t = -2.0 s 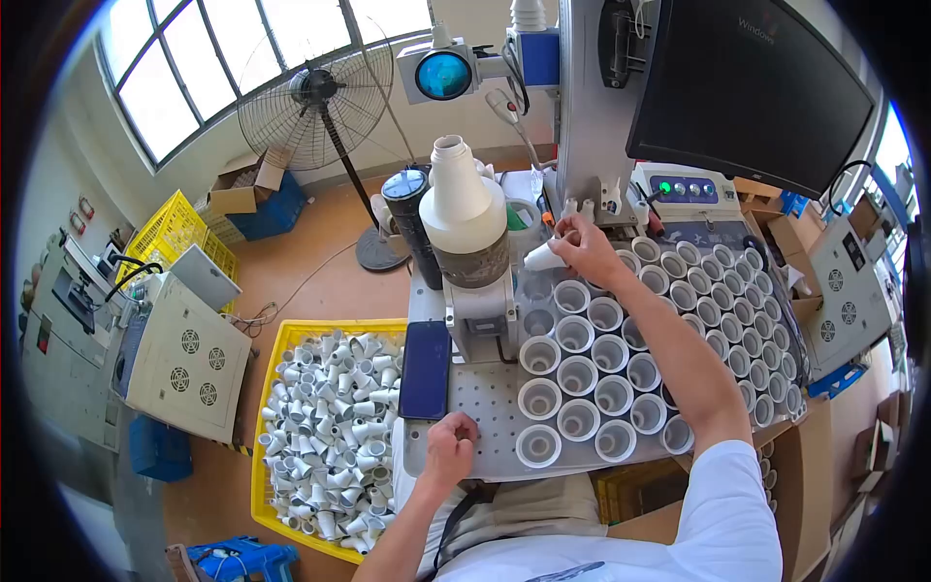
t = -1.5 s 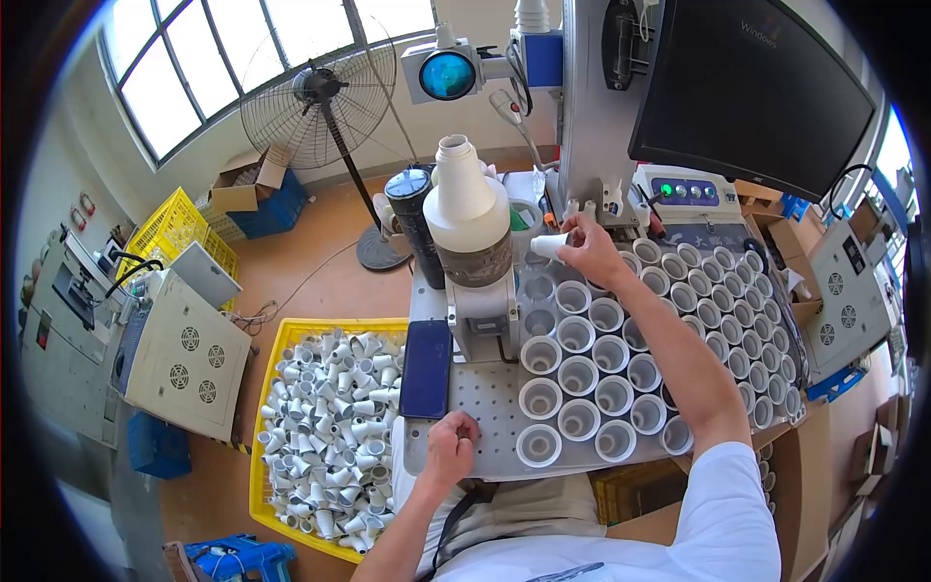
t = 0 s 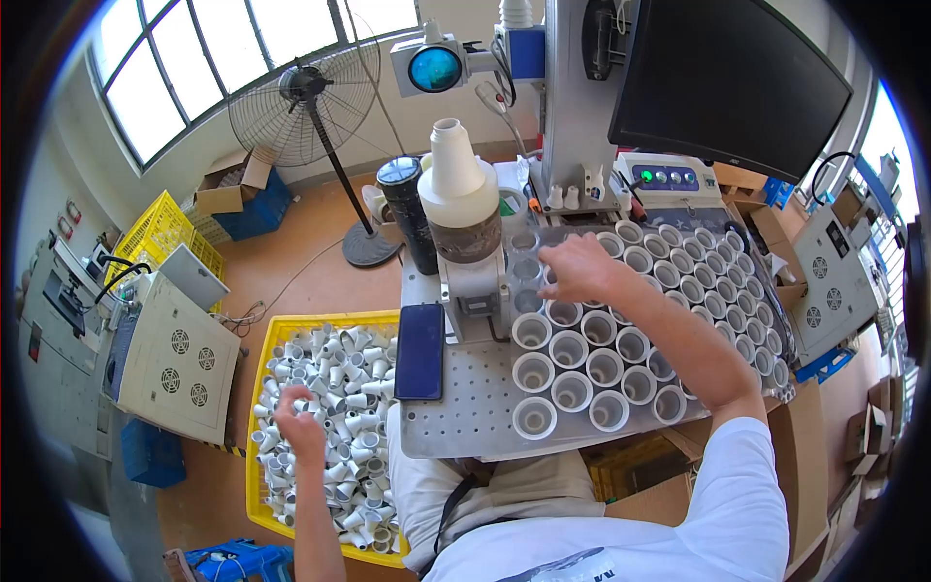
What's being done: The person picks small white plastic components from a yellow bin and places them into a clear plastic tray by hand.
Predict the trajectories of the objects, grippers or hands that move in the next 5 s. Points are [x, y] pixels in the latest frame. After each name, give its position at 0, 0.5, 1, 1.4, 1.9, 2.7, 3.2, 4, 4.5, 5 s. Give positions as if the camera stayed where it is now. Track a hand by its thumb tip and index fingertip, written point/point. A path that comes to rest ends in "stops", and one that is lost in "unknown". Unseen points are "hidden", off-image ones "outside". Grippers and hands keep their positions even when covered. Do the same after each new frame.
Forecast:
white tapered plastic component: [452, 154] [452, 154] [452, 154] [452, 154] [452, 154] [418, 157] hidden hidden hidden hidden
white tapered plastic component: [560, 276] [533, 224] [536, 235] [535, 235] [538, 233] [481, 120] [449, 155] stops
white tapered plastic component: hidden [585, 258] [585, 258] [585, 258] [585, 258] [585, 258] [585, 258] [582, 247] [525, 239] [531, 237]
left hand: [305, 417]/[308, 401] [476, 418]/[485, 413] [473, 420]/[483, 412] [473, 420]/[484, 412] [470, 420]/[484, 411] [382, 122]/[418, 111] [258, 385]/[265, 375] [469, 416]/[478, 406] stops
right hand: [543, 288]/[550, 261] [537, 214]/[543, 207] [544, 234]/[550, 218] [544, 236]/[550, 218] [546, 240]/[556, 220] [479, 128]/[511, 137] [560, 237]/[569, 217] [584, 256]/[581, 233] [533, 253]/[543, 225] [535, 252]/[549, 228]

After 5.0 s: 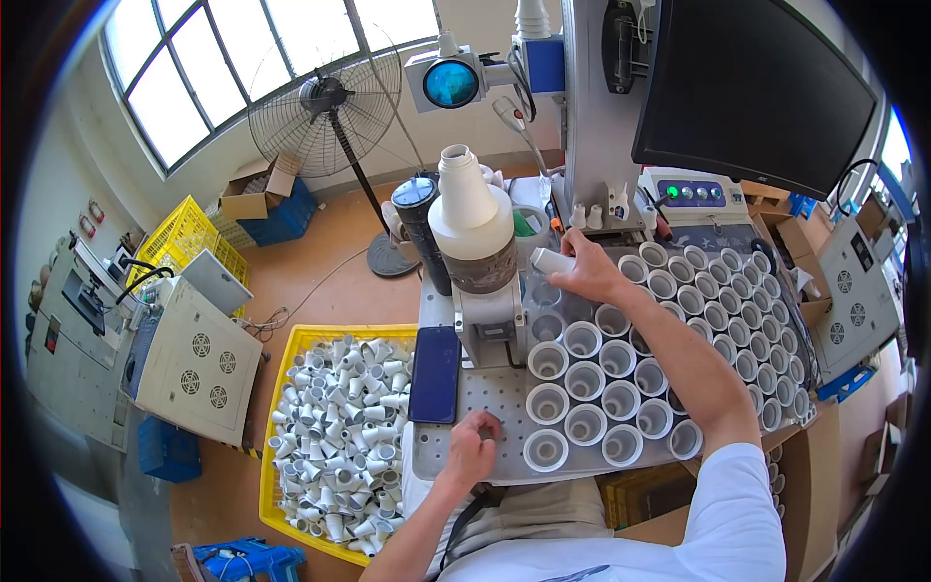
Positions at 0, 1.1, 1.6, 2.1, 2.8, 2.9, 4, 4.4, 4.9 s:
white tapered plastic component: [461, 180] [340, 254] hidden hidden hidden hidden hidden hidden hidden
white tapered plastic component: [551, 262] [461, 180] [463, 183] [463, 183] [463, 183] [463, 183] [463, 183] [322, 322] hidden
white tapered plastic component: [548, 361] [548, 361] [548, 361] [557, 268] [546, 272] [548, 273] [563, 179] [471, 191] [475, 198]
white tapered plastic component: [545, 450] [545, 450] [545, 450] [545, 450] [545, 450] [545, 450] [545, 450] [545, 450] [543, 408]
left hand: [484, 441]/[493, 431] [301, 239]/[335, 249] [318, 436]/[325, 427] [527, 457]/[538, 447] [515, 463]/[537, 448] [513, 461]/[537, 447] [415, 187]/[444, 174] [295, 316]/[320, 316] [303, 448]/[308, 436]
right hand: [555, 278]/[570, 252] [455, 208]/[484, 201] [536, 378]/[554, 346] [559, 259]/[566, 250] [559, 280]/[560, 258] [559, 282]/[561, 257] [562, 182]/[589, 184] [462, 219]/[494, 207] [558, 482]/[526, 459]

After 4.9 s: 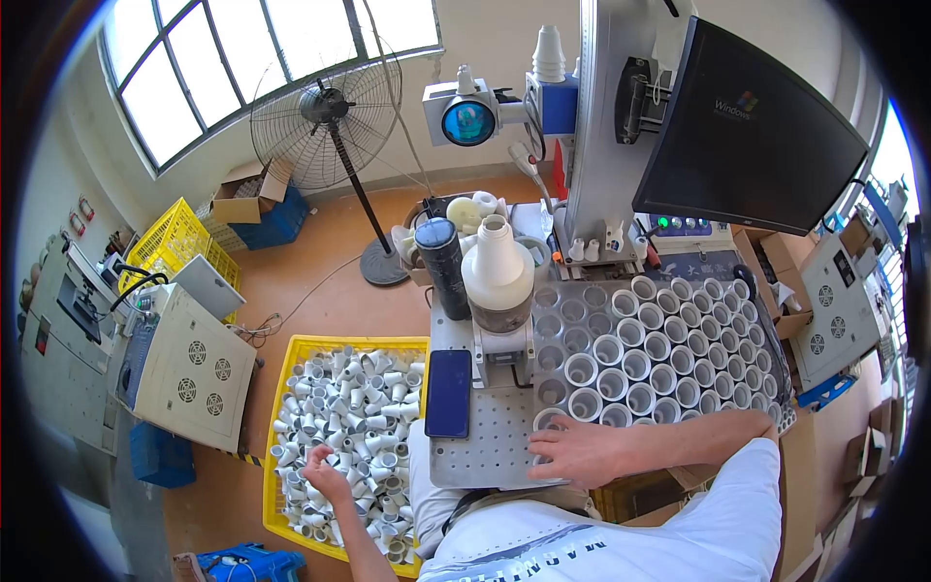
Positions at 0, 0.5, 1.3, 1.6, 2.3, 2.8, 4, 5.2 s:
white tapered plastic component: [550, 425] [554, 356] [553, 314] [553, 313] [548, 205] [496, 247] stops
white tapered plastic component: [552, 424] [552, 424] [552, 424] [552, 424] [552, 424] [552, 424] [562, 312] [577, 253]
left hand: [326, 463]/[329, 452] [478, 465]/[491, 454] [492, 462]/[501, 455] [492, 462]/[502, 454] [467, 231]/[501, 239] [294, 428]/[303, 426] [484, 464]/[486, 459] [451, 238]/[464, 217]
right hand: [563, 486]/[537, 468] [564, 354]/[555, 330] [554, 316]/[557, 298] [555, 318]/[560, 300] [542, 210]/[577, 218] [541, 339]/[552, 317] [563, 320]/[569, 300] [575, 270]/[600, 262]

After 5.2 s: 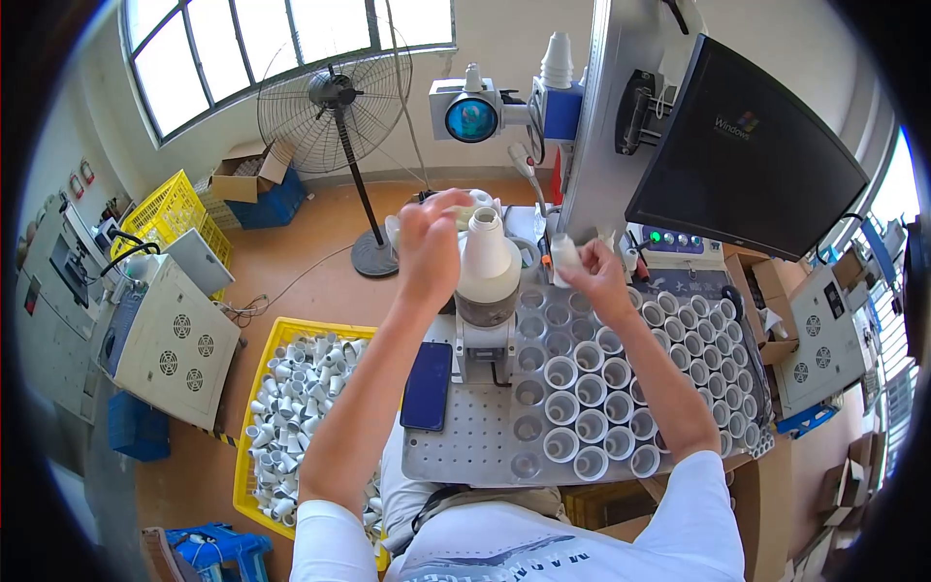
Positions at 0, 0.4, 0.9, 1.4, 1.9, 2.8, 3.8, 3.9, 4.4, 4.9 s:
white tapered plastic component: [486, 240] [354, 318] hidden hidden hidden hidden hidden hidden hidden hidden
white tapered plastic component: [566, 256] [486, 235] [486, 240] [486, 240] [486, 240] [486, 240] hidden hidden hidden hidden
white tapered plastic component: [560, 372] [560, 372] [557, 370] [544, 304] [540, 316] [553, 291] [486, 241] stops
white tapered plastic component: [629, 298] [629, 298] [629, 298] [629, 298] [629, 298] [629, 298] [629, 298] [629, 298] [628, 298] [591, 283]
left hand: [442, 227]/[457, 208] [333, 303]/[355, 308] [335, 392]/[343, 376] [463, 452]/[474, 448] [459, 451]/[474, 445] [425, 374]/[438, 366] [265, 403]/[273, 398] [293, 413]/[300, 408] [453, 453]/[465, 447] [447, 452]/[462, 447]
right hand: [563, 272]/[588, 267] [482, 265]/[508, 259] [545, 388]/[553, 363] [548, 302]/[554, 286] [545, 311]/[552, 295] [561, 298]/[569, 281] [618, 291]/[626, 280] [630, 303]/[633, 285] [625, 309]/[624, 284] [604, 294]/[605, 271]

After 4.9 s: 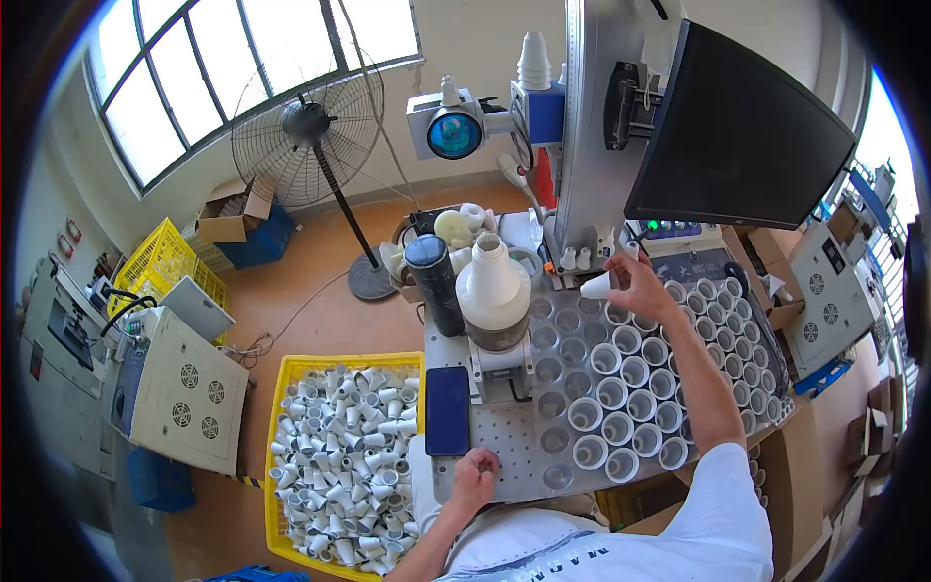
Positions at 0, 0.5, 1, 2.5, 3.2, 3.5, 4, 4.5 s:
white tapered plastic component: [598, 287] [595, 284] [603, 284] [487, 267] stops
white tapered plastic component: [617, 311] hidden hidden [566, 294] [552, 311] [552, 312] [550, 310] [566, 235]
left hand: [478, 475]/[492, 467] [481, 474]/[492, 467] [463, 453]/[478, 452] [496, 482]/[509, 478] [496, 480]/[506, 475] [493, 479]/[507, 474] [479, 473]/[493, 467] [456, 249]/[483, 239]
right hand: [613, 296]/[611, 271] [601, 296]/[610, 271] [600, 295]/[617, 279] [575, 300]/[575, 275] [559, 324]/[568, 308] [558, 322]/[568, 308] [557, 322]/[567, 310] [565, 245]/[589, 251]

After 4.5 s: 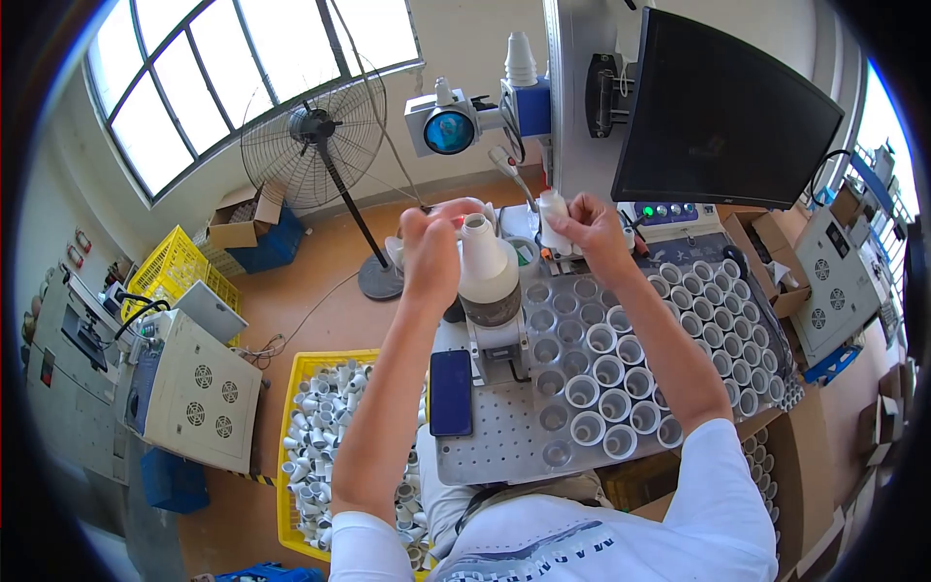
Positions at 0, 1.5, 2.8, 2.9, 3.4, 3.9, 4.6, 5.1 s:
white tapered plastic component: [554, 218] [480, 248] [480, 248] [480, 248] [390, 304] hidden hidden hidden
white tapered plastic component: [601, 338] [557, 281] [555, 291] [559, 281] [478, 234] [481, 245] stops
white tapered plastic component: [620, 319] [620, 319] [620, 319] [620, 319] [620, 319] [615, 317] [547, 286] [548, 291]
left hand: [446, 228]/[471, 219] [490, 455]/[503, 448] [484, 444]/[496, 436] [461, 407]/[471, 399] [367, 297]/[393, 299] [358, 409]/[366, 396] [490, 455]/[502, 450] [488, 454]/[501, 450]
right hand: [549, 224]/[573, 229] [561, 295]/[565, 271] [556, 302]/[569, 288] [556, 294]/[572, 283] [473, 259]/[503, 258] [612, 335]/[613, 310] [556, 294]/[562, 273] [558, 302]/[563, 278]

